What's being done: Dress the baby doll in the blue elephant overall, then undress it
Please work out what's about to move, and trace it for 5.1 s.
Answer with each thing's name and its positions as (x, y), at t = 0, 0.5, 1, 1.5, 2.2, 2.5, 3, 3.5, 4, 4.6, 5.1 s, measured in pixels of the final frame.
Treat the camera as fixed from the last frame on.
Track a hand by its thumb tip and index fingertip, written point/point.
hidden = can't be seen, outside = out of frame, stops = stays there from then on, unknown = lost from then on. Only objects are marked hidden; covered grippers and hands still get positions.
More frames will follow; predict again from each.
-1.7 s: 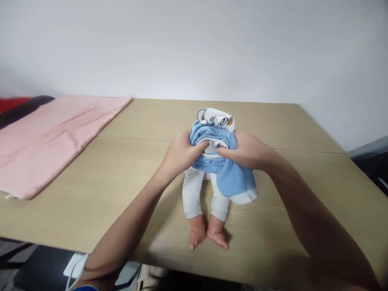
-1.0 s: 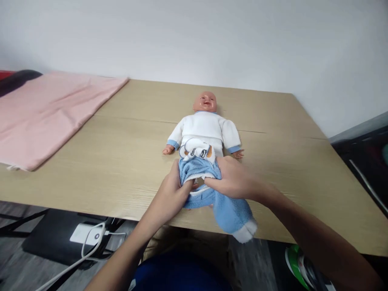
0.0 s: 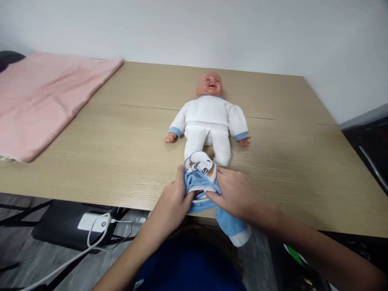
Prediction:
blue elephant overall: (206, 188) (203, 185) (205, 175) (211, 168) (220, 172) (229, 173) (231, 178) (229, 177) (228, 183) (226, 179) (234, 171)
left hand: (193, 188)/(191, 171) (188, 183)/(186, 161) (184, 167)/(188, 161) (191, 162)/(189, 164) (200, 157)/(195, 139) (231, 168)/(220, 148) (239, 174)/(237, 159) (232, 156)/(235, 161) (225, 186)/(228, 176) (233, 163)/(231, 169) (228, 177)/(227, 177)
right hand: (207, 188)/(209, 183) (203, 187)/(200, 176) (204, 173)/(200, 165) (209, 171)/(213, 163) (239, 166)/(229, 164) (238, 159)/(229, 148) (243, 183)/(238, 181) (243, 174)/(224, 165) (242, 202)/(234, 192) (240, 183)/(229, 186) (251, 181)/(241, 193)

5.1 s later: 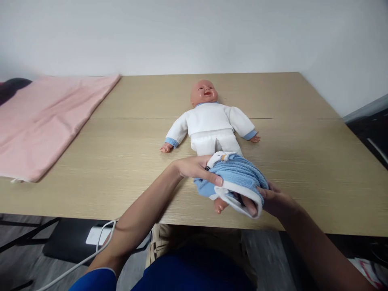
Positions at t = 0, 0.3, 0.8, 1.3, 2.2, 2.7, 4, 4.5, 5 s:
blue elephant overall: (233, 178) (239, 177) (247, 179) (245, 188) (239, 180) (237, 176) (216, 172) (216, 154) (217, 148)
left hand: (226, 186)/(227, 185) (236, 185)/(224, 188) (241, 176)/(244, 169) (231, 188)/(238, 178) (235, 185)/(242, 162) (239, 183)/(245, 168) (190, 154)/(189, 156) (199, 127)/(190, 135) (198, 120)/(192, 128)
right hand: (251, 188)/(242, 201) (249, 208)/(234, 178) (254, 184)/(255, 176) (249, 196)/(247, 188) (244, 192)/(250, 185) (247, 181)/(243, 171) (226, 157)/(232, 157) (228, 126)/(233, 132) (228, 119)/(231, 126)

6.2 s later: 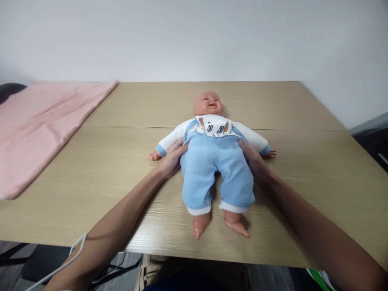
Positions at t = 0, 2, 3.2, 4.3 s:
left hand: (193, 143)/(195, 141) (189, 138)/(187, 142) (199, 129)/(193, 135) (181, 128)/(181, 131)
right hand: (237, 137)/(229, 143) (237, 129)/(226, 139) unknown

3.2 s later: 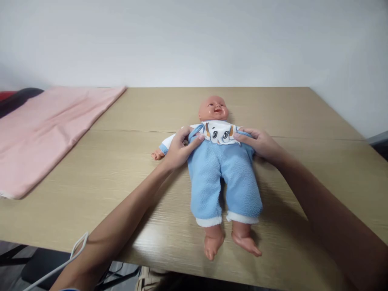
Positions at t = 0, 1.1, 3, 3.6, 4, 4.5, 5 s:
blue elephant overall: (222, 167) (220, 165) (217, 165) (219, 166) (225, 169) (230, 171) (230, 171)
baby doll: (220, 157) (220, 157) (216, 157) (217, 156) (223, 158) (227, 160) (227, 161)
left hand: (205, 135)/(198, 141) (186, 133)/(186, 137) (180, 128)/(181, 132) (188, 121)/(185, 125) (195, 123)/(192, 124) (197, 125)/(198, 127) unknown

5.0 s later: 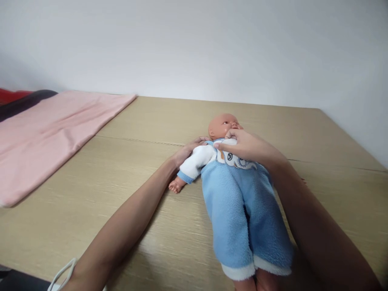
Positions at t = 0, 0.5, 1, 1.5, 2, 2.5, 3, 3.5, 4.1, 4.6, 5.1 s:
blue elephant overall: (241, 197) (242, 198) (241, 199) (235, 194) (232, 192) (231, 196) (232, 197) (235, 198) stops
baby doll: (237, 184) (238, 184) (237, 185) (232, 180) (231, 180) (228, 181) (227, 181) (231, 182) stops
right hand: (216, 144)/(228, 147) (220, 141)/(224, 145) (218, 145)/(226, 151) (258, 158)/(262, 167) (267, 164)/(269, 167) (266, 166)/(267, 163) (283, 189)/(274, 169) (283, 161)/(292, 144) (260, 167)/(263, 155) (263, 168)/(258, 156) (269, 165)/(260, 165)

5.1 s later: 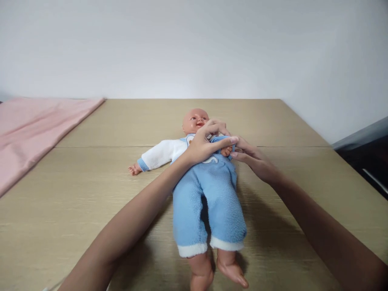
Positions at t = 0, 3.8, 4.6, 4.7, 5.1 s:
left hand: (239, 137)/(227, 140) (216, 135)/(217, 133) (218, 132)/(219, 127) (217, 132)/(219, 128) (211, 135)/(214, 133)
right hand: (230, 153)/(225, 154) (235, 159)/(229, 140) (220, 140)/(214, 138) (220, 140)/(214, 138) unknown

